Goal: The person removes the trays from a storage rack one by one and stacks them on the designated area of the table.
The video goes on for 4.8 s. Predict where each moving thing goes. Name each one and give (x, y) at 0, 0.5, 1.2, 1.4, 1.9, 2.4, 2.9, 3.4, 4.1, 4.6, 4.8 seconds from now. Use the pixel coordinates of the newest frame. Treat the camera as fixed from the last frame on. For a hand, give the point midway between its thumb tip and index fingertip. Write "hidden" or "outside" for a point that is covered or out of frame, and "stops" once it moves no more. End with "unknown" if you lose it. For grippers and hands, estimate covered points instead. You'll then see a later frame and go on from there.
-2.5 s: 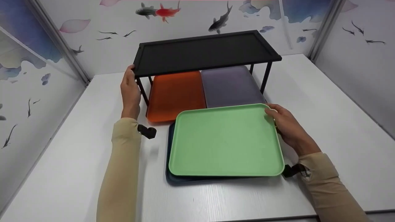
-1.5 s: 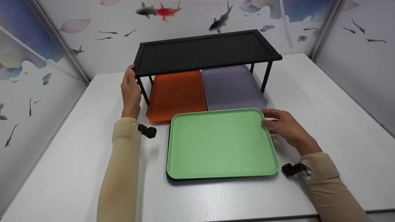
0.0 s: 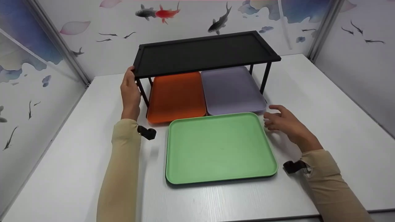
lavender tray: (231, 88) (231, 88) (231, 88) (232, 88) (232, 85) (231, 86) (233, 85) (232, 86) (236, 91) (241, 93) (243, 94)
right hand: (268, 110) (266, 102) (265, 102) (264, 100) (263, 96) (263, 98) (268, 94) (272, 94) (281, 92) (291, 90) (292, 91)

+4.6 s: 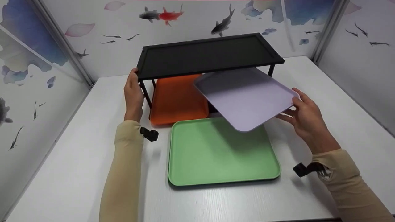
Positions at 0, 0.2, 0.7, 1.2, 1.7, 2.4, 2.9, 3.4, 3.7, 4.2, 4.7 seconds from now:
lavender tray: (244, 95) (246, 96) (244, 101) (240, 105) (238, 108) (237, 114) (235, 120) (234, 124) (235, 126) (236, 132) (235, 138)
right hand: (294, 93) (295, 94) (296, 96) (294, 96) (293, 96) (291, 97) (287, 98) (284, 99) (284, 100) (281, 102) (277, 104)

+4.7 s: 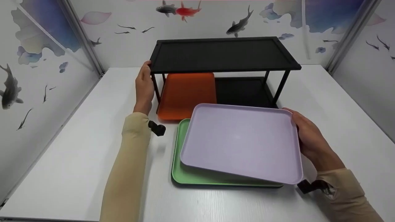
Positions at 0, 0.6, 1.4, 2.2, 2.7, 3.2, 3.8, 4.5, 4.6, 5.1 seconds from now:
lavender tray: (242, 141) (241, 146) (235, 148) (230, 148) stops
right hand: (289, 111) (284, 113) (280, 121) (276, 125) (275, 126) (274, 132) (274, 117) (223, 93) (220, 94) (214, 106)

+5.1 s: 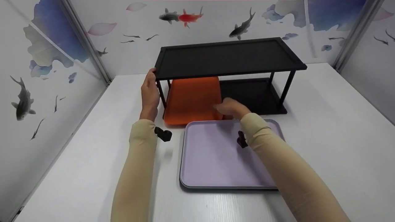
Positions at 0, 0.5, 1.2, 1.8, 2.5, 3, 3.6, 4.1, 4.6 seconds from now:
orange tray: (194, 99) (193, 95) (195, 91) (205, 91) (223, 91) (237, 92) (250, 94) (256, 97) (258, 101)
right hand: (220, 109) (218, 98) (222, 95) (237, 93) (260, 93) (278, 96) (301, 93) (310, 95) (312, 96)

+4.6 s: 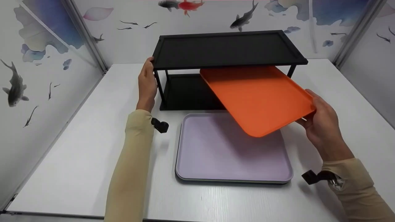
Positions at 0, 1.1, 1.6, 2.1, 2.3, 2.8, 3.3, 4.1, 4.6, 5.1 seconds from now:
orange tray: (256, 95) (253, 106) (251, 115) (250, 124) (249, 127) (248, 135) (247, 142) (242, 143) (238, 143) (236, 143)

